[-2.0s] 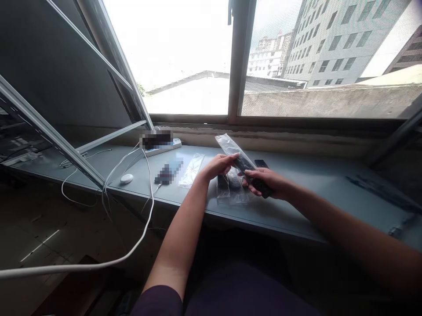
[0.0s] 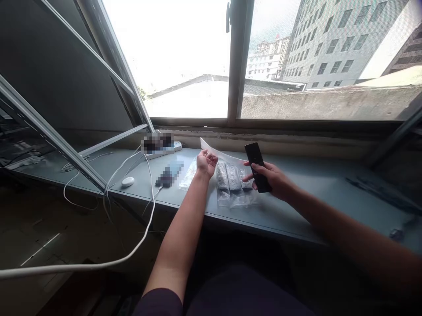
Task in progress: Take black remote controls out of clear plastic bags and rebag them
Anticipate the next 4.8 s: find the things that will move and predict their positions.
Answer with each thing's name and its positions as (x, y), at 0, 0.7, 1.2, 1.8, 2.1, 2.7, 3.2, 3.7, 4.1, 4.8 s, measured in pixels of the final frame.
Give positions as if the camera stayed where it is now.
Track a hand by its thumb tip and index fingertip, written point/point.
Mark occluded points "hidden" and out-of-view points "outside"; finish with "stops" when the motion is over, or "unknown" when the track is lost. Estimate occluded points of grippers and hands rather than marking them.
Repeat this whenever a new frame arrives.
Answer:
black remote control: (258, 168) (253, 176) (257, 169) (256, 173) (254, 177) (256, 173) (255, 175) (255, 175) (261, 170) (263, 160)
clear plastic bag: (222, 155) (222, 165) (227, 153) (223, 163) (223, 166) (226, 163) (194, 170) (193, 173) stops
left hand: (207, 150)/(209, 148) (204, 142)/(222, 141) (217, 147)/(220, 144) (219, 151)/(218, 139) (222, 151)/(225, 140) (218, 153)/(211, 144) (194, 158)/(195, 149) (192, 160)/(191, 156) (219, 149)/(225, 150) (220, 154)/(227, 156)
right hand: (250, 164)/(244, 164) (246, 174)/(238, 177) (248, 167)/(245, 166) (248, 169)/(242, 171) (246, 176)/(240, 179) (246, 172)/(242, 174) (245, 174)/(241, 175) (247, 172)/(243, 174) (258, 160)/(247, 163) (262, 157)/(254, 158)

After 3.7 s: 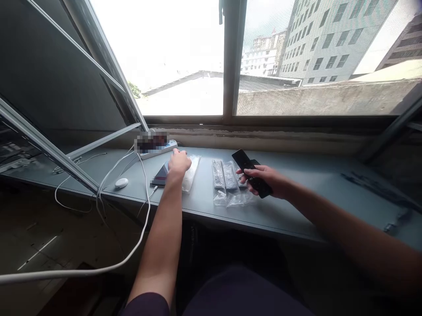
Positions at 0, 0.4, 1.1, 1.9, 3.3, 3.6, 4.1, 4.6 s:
black remote control: (251, 173) (257, 168) (259, 157) (254, 163) (256, 164) (257, 162) (256, 161) (254, 168)
left hand: (188, 159)/(187, 155) (215, 147)/(221, 148) (215, 152)/(223, 154) stops
right hand: (243, 171)/(239, 173) (254, 158)/(243, 162) (258, 155)/(250, 156) (255, 156)/(247, 157) (258, 156)/(250, 157) (257, 156)/(248, 157) (249, 162)/(253, 159) (249, 167)/(246, 166)

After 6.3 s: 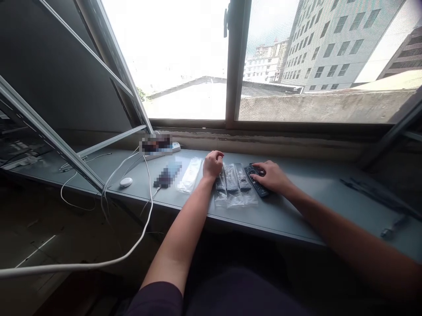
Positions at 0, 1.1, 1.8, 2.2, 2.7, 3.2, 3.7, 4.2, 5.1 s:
black remote control: (243, 178) (243, 178) (243, 179) (243, 179) (246, 166) (238, 171) (245, 174) stops
clear plastic bag: (245, 184) (245, 184) (244, 185) (244, 183) (249, 167) (240, 174) (248, 178) (247, 179) (245, 176)
left hand: (218, 157)/(224, 157) (221, 160)/(227, 161) (233, 167)/(233, 165) (234, 169)/(233, 165) (229, 157)/(232, 159) (228, 150)/(229, 154) (234, 153)/(235, 162) (234, 154)/(233, 163) (231, 150)/(229, 164)
right hand: (251, 174)/(252, 166) (247, 177)/(244, 173) (244, 199)/(236, 182) (244, 183)/(241, 186) (255, 164)/(251, 165) (244, 181)/(240, 183) (242, 175)/(242, 179) stops

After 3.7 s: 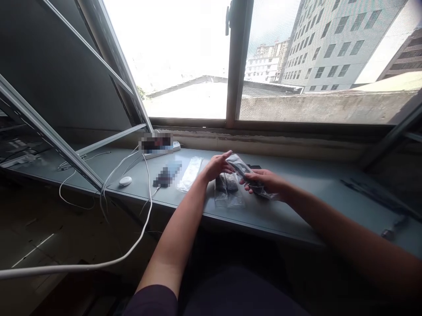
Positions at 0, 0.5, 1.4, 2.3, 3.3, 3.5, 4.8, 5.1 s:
clear plastic bag: (249, 177) (247, 179) (245, 176) (241, 170) (237, 167) (233, 162) (228, 158) (211, 149)
left hand: (235, 153)/(236, 162) (234, 153)/(233, 163) (231, 150)/(230, 164) (232, 152)/(225, 165) (237, 156)/(230, 168) (233, 151)/(227, 165) (234, 153)/(232, 163) (212, 143)/(214, 146)
right hand: (243, 175)/(242, 178) (242, 176)/(241, 180) (242, 177)/(242, 179) (241, 177)/(242, 182) (242, 175)/(241, 177) (242, 176)/(242, 178) (242, 174)/(242, 178) (244, 172)/(240, 170)

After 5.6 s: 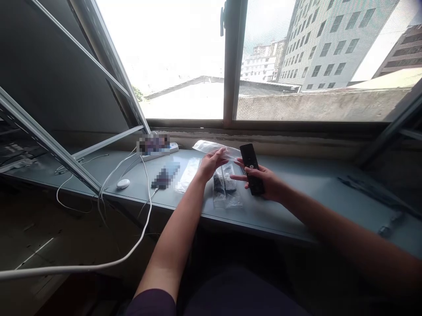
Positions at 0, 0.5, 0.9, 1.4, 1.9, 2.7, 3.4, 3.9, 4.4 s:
clear plastic bag: (218, 150) (219, 152) (220, 153) (219, 152) (220, 150) (218, 167) (227, 159) (217, 161) (219, 164)
left hand: (224, 149)/(226, 149) (227, 152)/(228, 153) (215, 145)/(220, 151) (208, 144)/(210, 148) (208, 147)/(209, 147) (218, 151)/(220, 143) (223, 156)/(223, 155) (219, 155)/(224, 146) (221, 153)/(229, 148)
right hand: (244, 169)/(238, 159) (245, 168)/(241, 156) (244, 168)/(240, 163) (243, 169)/(238, 164) (242, 170)/(238, 163) (242, 179)/(231, 179) (243, 168)/(237, 168) (245, 166)/(237, 168) (242, 173)/(232, 178)

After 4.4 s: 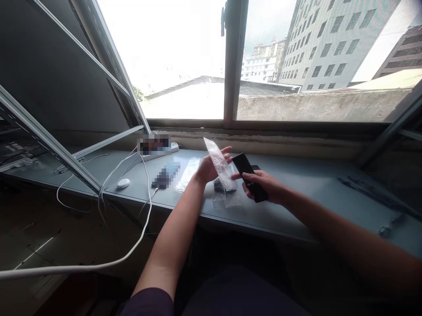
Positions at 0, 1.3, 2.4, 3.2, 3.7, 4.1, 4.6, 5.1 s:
black remote control: (249, 177) (252, 175) (255, 166) (256, 161) (255, 162) (254, 165) (256, 164) (259, 163)
clear plastic bag: (220, 164) (190, 171) (189, 175) stops
left hand: (222, 153)/(229, 148) (193, 166)/(196, 159) (213, 154)/(217, 150) (217, 156)/(221, 154) stops
right hand: (242, 173)/(232, 178) (251, 159)/(236, 171) (256, 158)/(246, 158) stops

